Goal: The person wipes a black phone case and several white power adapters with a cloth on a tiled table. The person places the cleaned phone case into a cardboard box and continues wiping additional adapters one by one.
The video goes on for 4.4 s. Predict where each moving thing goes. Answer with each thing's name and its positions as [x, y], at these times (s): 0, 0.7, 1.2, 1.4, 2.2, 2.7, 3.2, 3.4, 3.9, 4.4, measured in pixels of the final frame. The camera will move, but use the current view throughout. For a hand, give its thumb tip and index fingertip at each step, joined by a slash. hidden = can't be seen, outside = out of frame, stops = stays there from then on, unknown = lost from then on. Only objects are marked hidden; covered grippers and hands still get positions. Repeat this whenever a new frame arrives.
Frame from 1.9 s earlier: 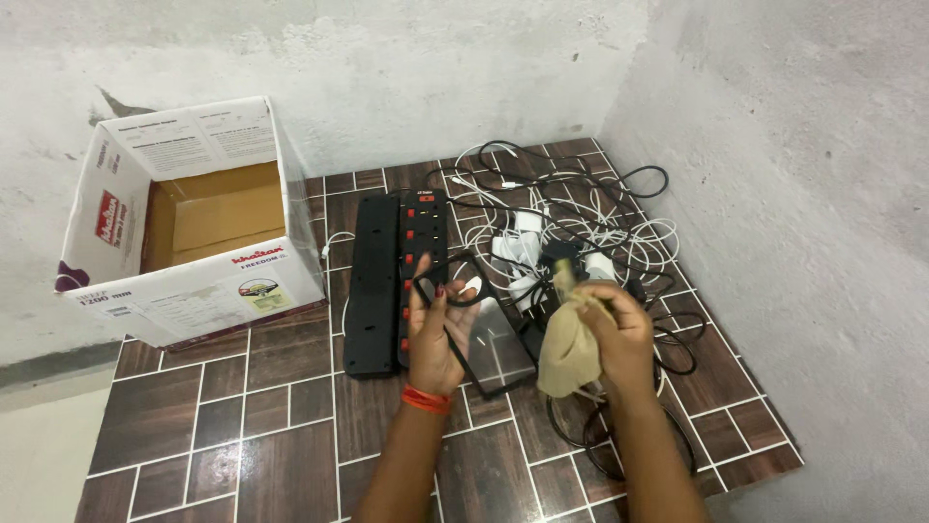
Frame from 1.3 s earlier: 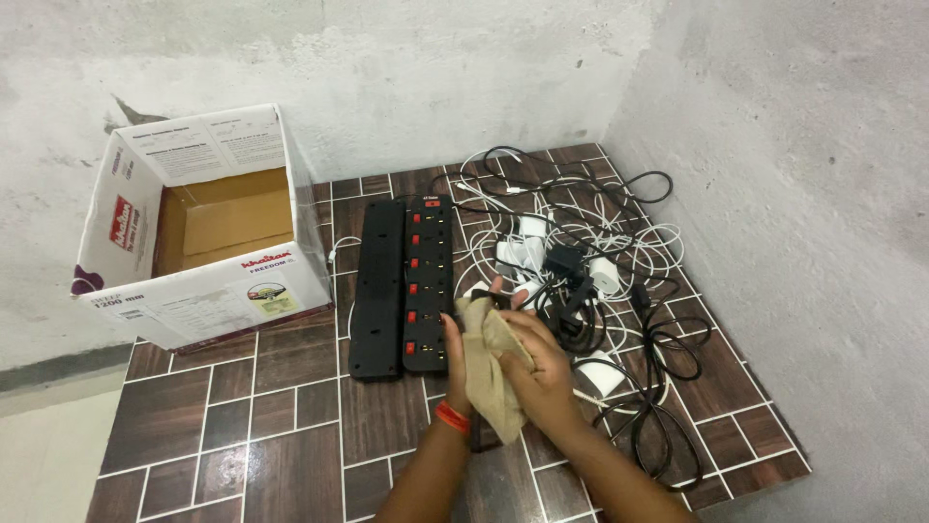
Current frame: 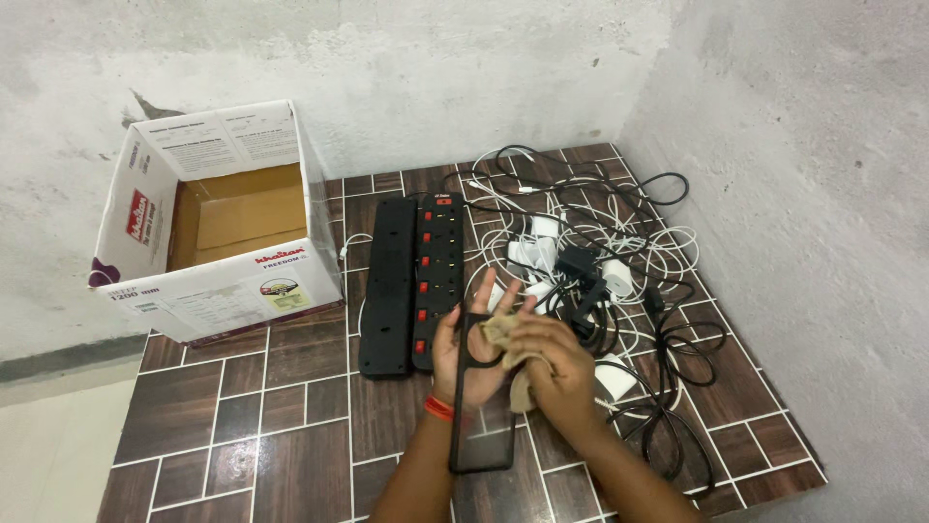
black-rimmed clear phone case: [485, 392] [501, 406] [478, 380] [495, 383] [492, 385] [495, 382] [507, 395] [493, 391] [449, 366] [328, 239]
beige cloth: [514, 349] [519, 362] [515, 424] [528, 376] [515, 413] [529, 444] [537, 358] [526, 382] [466, 404] [384, 293]
left hand: [457, 311]/[493, 275] [479, 328]/[491, 270] [452, 314]/[443, 261] [457, 314]/[449, 267] [469, 320]/[457, 286] [473, 319]/[460, 287] [488, 324]/[489, 286] [465, 323]/[466, 286] [416, 311]/[416, 294] [354, 299]/[295, 238]
right hand: [528, 350]/[513, 346] [524, 356]/[510, 348] [505, 412]/[497, 421] [525, 362]/[506, 350] [500, 415]/[483, 395] [518, 452]/[497, 445] [532, 345]/[524, 317] [518, 374]/[507, 353] [472, 436]/[460, 376] [396, 262]/[381, 222]

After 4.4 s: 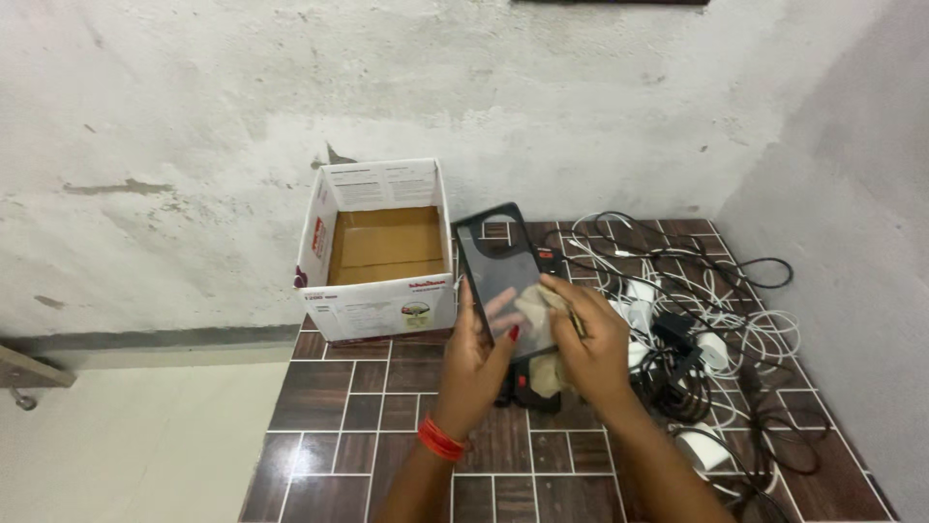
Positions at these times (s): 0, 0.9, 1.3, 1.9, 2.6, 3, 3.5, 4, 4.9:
black-rimmed clear phone case: [507, 283] [396, 231] [406, 243] [414, 261] [755, 271] stops
beige cloth: [540, 334] [440, 267] [466, 260] [471, 259] [397, 225] [439, 256] [659, 281] [719, 315] [615, 342]
white cardboard box: [377, 251] [377, 251] [377, 251] [377, 251] [377, 251] [380, 261] [407, 231] [543, 216] [722, 250]
white power adapter: [703, 447] [703, 447] [703, 447] [703, 447] [703, 447] [703, 447] [703, 447] [703, 447] [628, 461]
tangle of cables and chargers: [679, 337] [679, 337] [679, 337] [679, 337] [679, 337] [679, 337] [679, 337] [669, 343] [540, 326]
black power strip with red switches: [541, 331] [541, 331] [541, 331] [541, 331] [541, 331] [541, 331] [541, 331] [541, 331] [456, 327]
plain black power strip: [498, 329] [498, 329] [498, 329] [498, 329] [498, 329] [498, 329] [498, 329] [498, 329] [414, 326]
left hand: [508, 335]/[465, 276] [365, 248]/[367, 248] [373, 255]/[368, 232] [375, 274]/[374, 273] [358, 218]/[353, 196] [331, 262]/[309, 265] [337, 269]/[342, 239] [468, 240]/[473, 220] [641, 235]/[632, 206]
right hand: [553, 310]/[547, 274] [414, 247]/[412, 247] [410, 251]/[413, 244] [421, 257]/[419, 260] [402, 233]/[406, 219] [438, 241]/[442, 227] [670, 255]/[658, 245] [707, 335]/[704, 309] [570, 338]/[571, 322]

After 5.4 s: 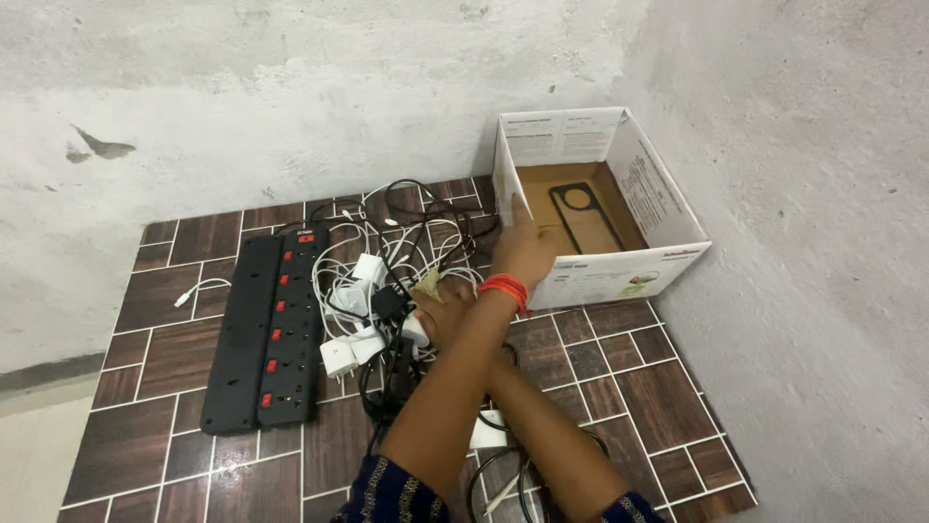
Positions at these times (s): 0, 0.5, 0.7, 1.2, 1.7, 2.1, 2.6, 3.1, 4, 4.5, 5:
beige cloth: [428, 285] [424, 287] [423, 281] [486, 329] [503, 402] [517, 342] [520, 343] [466, 366] [484, 394] [478, 416] [501, 403]
white power adapter: [489, 429] [489, 429] [489, 429] [491, 425] [488, 418] [468, 377] [468, 353] [459, 359] [462, 371] [463, 363] [479, 377]
left hand: [545, 233]/[510, 194] [553, 244]/[513, 196] [522, 242]/[485, 189] [479, 420]/[482, 396] [494, 440]/[470, 393] [480, 404]/[451, 366] [463, 359]/[459, 344] [439, 356]/[465, 345] [423, 352]/[468, 350] [439, 363]/[468, 354] [475, 379]/[478, 368]
right hand: [420, 316]/[415, 291] [419, 317]/[412, 290] [417, 308]/[420, 280] [489, 314]/[484, 294] [504, 415]/[496, 383] [490, 321]/[484, 304] [509, 332]/[516, 304] [457, 356]/[452, 332] [468, 369]/[466, 359] [462, 395]/[466, 384] [482, 368]/[482, 365]

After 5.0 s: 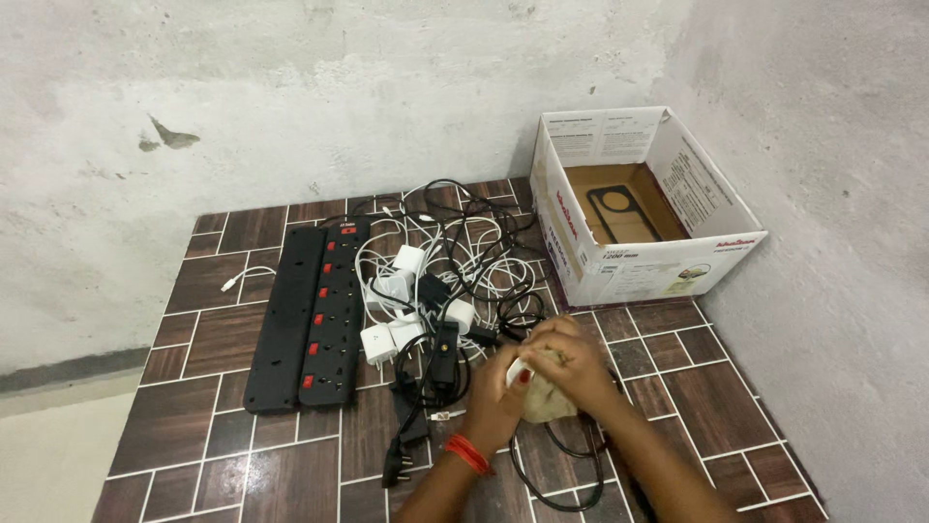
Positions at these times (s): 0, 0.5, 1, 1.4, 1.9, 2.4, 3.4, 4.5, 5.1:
beige cloth: [546, 392] [533, 395] [535, 405] [535, 398] [523, 400] [550, 395] [550, 395] [553, 410] [554, 412]
white power adapter: [518, 372] [497, 359] [501, 378] [500, 371] [487, 361] [509, 354] stops
left hand: [522, 365]/[521, 358] [478, 338]/[493, 338] [494, 341]/[496, 324] [489, 342]/[508, 319] [476, 341]/[499, 324] [507, 343]/[523, 340] [512, 343]/[530, 370] [514, 353]/[517, 347] [515, 354]/[517, 344]
right hand: [527, 356]/[527, 354] [523, 371]/[515, 353] [515, 385]/[507, 373] [518, 362]/[512, 340] [510, 405]/[497, 384] [534, 355]/[537, 337] [545, 367]/[534, 350] [540, 379]/[537, 353] [542, 366]/[538, 349]

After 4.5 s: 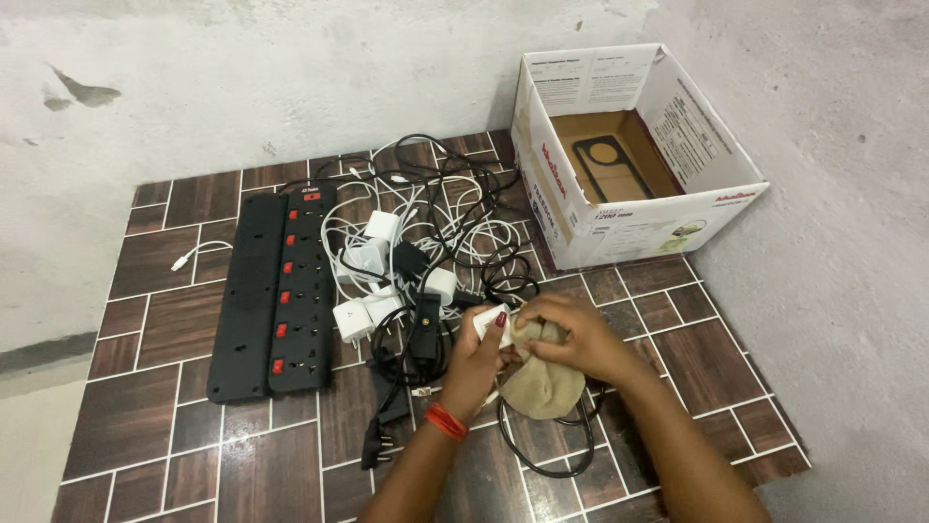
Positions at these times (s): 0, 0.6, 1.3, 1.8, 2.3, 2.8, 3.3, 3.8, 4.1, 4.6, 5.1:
left hand: [498, 320]/[501, 313] [500, 321]/[500, 310] [501, 317]/[507, 317] [487, 314]/[506, 315] [514, 338]/[504, 327] [476, 313]/[501, 318] [478, 307]/[494, 311] [475, 310]/[492, 308] [476, 309]/[494, 309] [480, 308]/[493, 308] [488, 313]/[489, 311]
right hand: [526, 346]/[522, 319] [528, 332]/[524, 315] [526, 310]/[523, 306] [526, 334]/[522, 311] [528, 333]/[516, 317] [533, 328]/[524, 310] [519, 349]/[512, 341] [508, 349]/[497, 339] [513, 341]/[502, 331] [515, 336]/[504, 322] [524, 324]/[529, 311]

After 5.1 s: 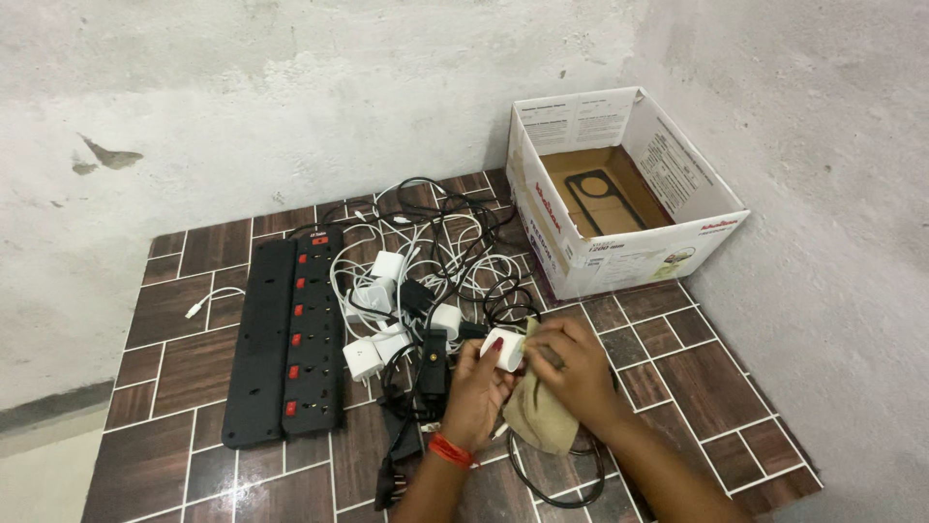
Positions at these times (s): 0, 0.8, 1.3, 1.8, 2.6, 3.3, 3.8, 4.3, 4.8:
beige cloth: [541, 407] [546, 391] [531, 416] [528, 426] [528, 400] stops
white power adapter: [502, 349] [512, 355] [494, 374] [485, 372] [584, 270] [555, 146] [562, 158] [572, 175] [587, 199]
left hand: [492, 347]/[493, 345] [500, 355]/[503, 336] [493, 356]/[503, 337] [466, 348]/[514, 337] [563, 296]/[542, 244] [552, 166]/[544, 172] [553, 165]/[544, 176] [583, 163]/[563, 101] [482, 309]/[477, 252]
right hand: [527, 356]/[532, 344] [542, 335]/[542, 327] [509, 376]/[512, 363] [512, 380]/[510, 353] [589, 303]/[595, 249] [554, 153]/[546, 161] [549, 207]/[544, 200] [564, 164]/[578, 119] [505, 312]/[498, 270]

